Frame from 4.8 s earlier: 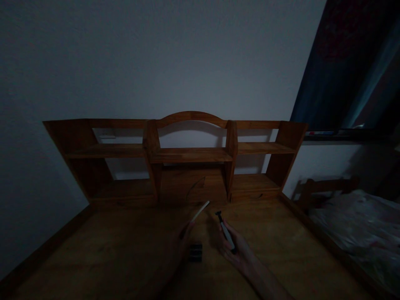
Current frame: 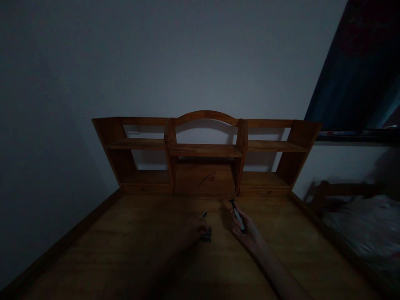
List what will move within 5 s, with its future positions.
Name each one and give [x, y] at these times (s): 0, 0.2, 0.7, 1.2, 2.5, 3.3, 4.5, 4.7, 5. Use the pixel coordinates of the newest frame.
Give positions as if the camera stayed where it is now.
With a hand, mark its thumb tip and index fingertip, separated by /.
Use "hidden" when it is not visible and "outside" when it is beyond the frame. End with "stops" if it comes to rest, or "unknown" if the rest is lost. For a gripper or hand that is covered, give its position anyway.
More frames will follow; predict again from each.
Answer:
black and silver razor handle: [239, 217] [238, 218] [237, 218] [237, 218] [226, 220] stops
razor blade cartridge: [208, 229] [208, 229] hidden hidden [215, 216] stops
right hand: [236, 209]/[232, 213] [235, 209]/[232, 214] [235, 209]/[231, 214] [235, 209]/[231, 213] [222, 220]/[220, 225] stops

